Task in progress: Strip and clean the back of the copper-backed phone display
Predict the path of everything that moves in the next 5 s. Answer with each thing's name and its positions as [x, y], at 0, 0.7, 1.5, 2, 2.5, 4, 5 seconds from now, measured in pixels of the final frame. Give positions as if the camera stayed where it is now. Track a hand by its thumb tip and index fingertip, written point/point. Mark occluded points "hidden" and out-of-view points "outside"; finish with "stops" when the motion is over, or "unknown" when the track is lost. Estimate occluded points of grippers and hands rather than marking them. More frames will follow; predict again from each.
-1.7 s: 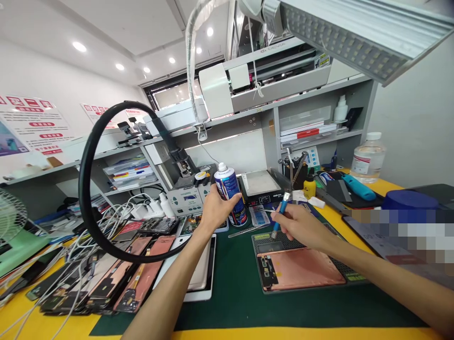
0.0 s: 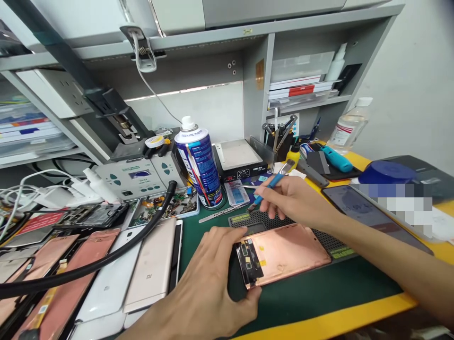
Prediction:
copper-backed phone display: [282, 253] [264, 215] [254, 242] [260, 256] [255, 260] [236, 261] [237, 270]
blue-handled metal pry tool: [272, 185] [290, 183] [352, 176] [336, 199] [319, 209] [301, 200] [311, 223]
left hand: [249, 285]/[250, 232] [241, 241]/[221, 200] [246, 228]/[255, 214] [254, 237]/[264, 215] [252, 237]/[261, 215] [243, 229]/[245, 212] [247, 233]/[249, 243]
right hand: [254, 191]/[261, 205] [263, 191]/[262, 185] [317, 170]/[298, 175] [287, 197]/[281, 203] [281, 208]/[275, 209] [264, 204]/[261, 204] [269, 224]/[263, 222]

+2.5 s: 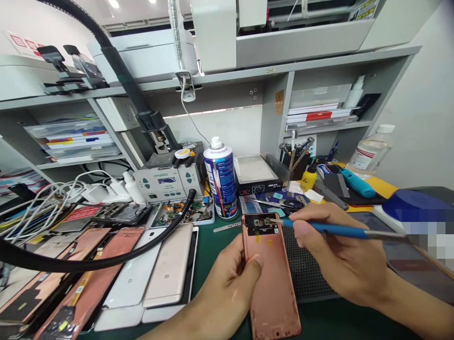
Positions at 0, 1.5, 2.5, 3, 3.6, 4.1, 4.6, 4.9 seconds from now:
copper-backed phone display: [270, 274] [250, 273] [251, 281] [254, 283] [249, 282] [229, 292] [238, 277] [261, 275]
blue-handled metal pry tool: [335, 230] [316, 220] [326, 242] [341, 245] [332, 236] [290, 222] [288, 222] [307, 223]
left hand: [268, 249]/[277, 231] [260, 241]/[261, 225] [263, 245]/[264, 255] [268, 249]/[258, 272] [263, 249]/[265, 256] [250, 276]/[248, 265] [241, 297]/[248, 275] [271, 292]/[271, 272]
right hand: [297, 225]/[292, 226] [281, 219]/[277, 219] [285, 239]/[280, 236] [295, 239]/[291, 240] [290, 230]/[286, 232] [263, 237]/[277, 247] [267, 236]/[285, 248] [288, 230]/[294, 239]

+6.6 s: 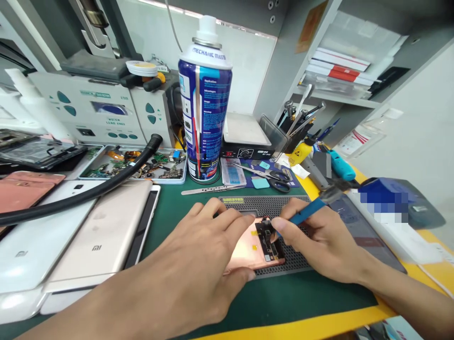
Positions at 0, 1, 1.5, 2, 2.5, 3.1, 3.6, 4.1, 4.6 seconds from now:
blue-handled metal pry tool: [306, 212] [313, 227] [314, 223] [300, 209] [295, 206] [312, 217] [323, 220] [323, 225] [323, 230]
left hand: [246, 266]/[258, 228] [246, 264]/[257, 232] [243, 268]/[258, 230] [244, 264]/[254, 234] [244, 263]/[253, 236] [244, 260]/[255, 235] [243, 264]/[254, 229] [243, 262]/[258, 232] [241, 262]/[258, 236]
right hand: [275, 224]/[285, 238] [277, 236]/[284, 245] [279, 233]/[286, 243] [277, 229]/[289, 244] [273, 229]/[280, 232] [286, 227]/[286, 236] [289, 229]/[290, 243] [288, 231]/[290, 247] [288, 240]/[292, 252]

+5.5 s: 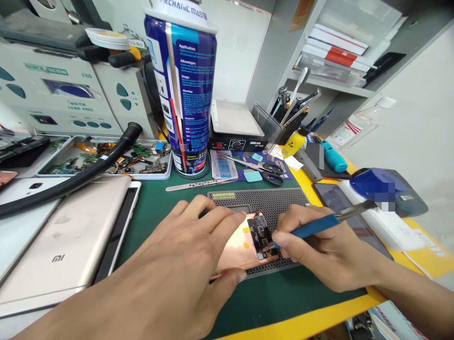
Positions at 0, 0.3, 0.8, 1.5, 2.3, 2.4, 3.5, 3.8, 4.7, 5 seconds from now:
copper-backed phone display: [229, 246] [229, 247] [229, 248] [238, 246] [234, 247] [233, 248] [234, 247] [234, 248] stops
blue-handled metal pry tool: [314, 227] [314, 226] [311, 211] [333, 204] [306, 224] [306, 218] [305, 206] [304, 204] [309, 218] [310, 217]
left hand: [232, 259]/[248, 233] [231, 262]/[249, 237] [232, 262]/[248, 232] [232, 261]/[257, 226] [229, 263]/[252, 225] [228, 263]/[251, 225] [236, 266]/[255, 228] [235, 268]/[258, 228] [235, 270]/[255, 230] [237, 269]/[256, 233]
right hand: [276, 239]/[288, 251] [276, 233]/[293, 248] [276, 222]/[292, 239] [293, 208]/[307, 230] [278, 235]/[293, 250] [278, 234]/[292, 250] [275, 217]/[289, 232] [272, 212]/[282, 226] [273, 221]/[284, 236] [273, 218]/[281, 230]

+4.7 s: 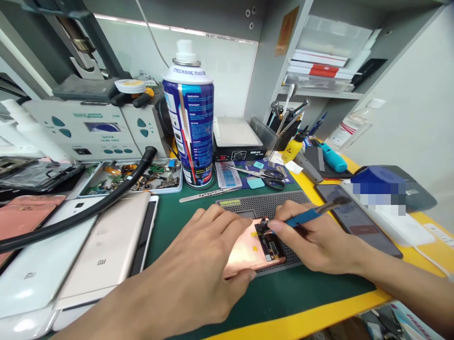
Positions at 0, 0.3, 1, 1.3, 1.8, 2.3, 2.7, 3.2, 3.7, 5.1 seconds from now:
copper-backed phone display: [239, 248] [239, 249] [238, 248] [238, 249] [238, 249] [241, 250] [241, 250] [251, 248] [247, 250] [241, 252]
blue-handled metal pry tool: [304, 217] [306, 217] [305, 214] [306, 216] [301, 212] [305, 210] [311, 205] [330, 177] [319, 191] [303, 214]
left hand: [245, 269]/[260, 232] [246, 267]/[260, 234] [245, 266]/[258, 234] [244, 266]/[258, 235] [245, 266]/[257, 238] [248, 269]/[257, 233] [245, 266]/[263, 230] [241, 260]/[268, 229] [246, 270]/[262, 248] [256, 279]/[248, 259]
right hand: [274, 222]/[285, 235] [274, 220]/[283, 230] [276, 222]/[283, 230] [275, 223]/[280, 231] [274, 224]/[279, 231] [274, 219]/[281, 227] [281, 207]/[293, 228] [305, 174]/[297, 196] [287, 194]/[304, 218] [267, 215]/[284, 232]

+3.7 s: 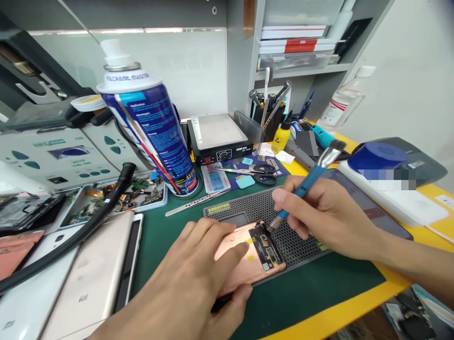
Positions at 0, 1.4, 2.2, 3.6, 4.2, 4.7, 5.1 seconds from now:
blue-handled metal pry tool: [305, 185] [291, 214] [284, 214] [276, 195] [266, 197] [273, 207] [269, 201]
left hand: [237, 283]/[253, 255] [247, 293]/[239, 269] [248, 296]/[244, 262] [247, 294]/[239, 267] [247, 293]/[241, 266] [247, 294]/[244, 264] [248, 294]/[244, 264]
right hand: [270, 194]/[293, 217] [253, 220]/[276, 234] [250, 215]/[275, 234] [249, 205]/[274, 225] [242, 204]/[268, 224] [242, 209]/[275, 233] [240, 210]/[263, 232]

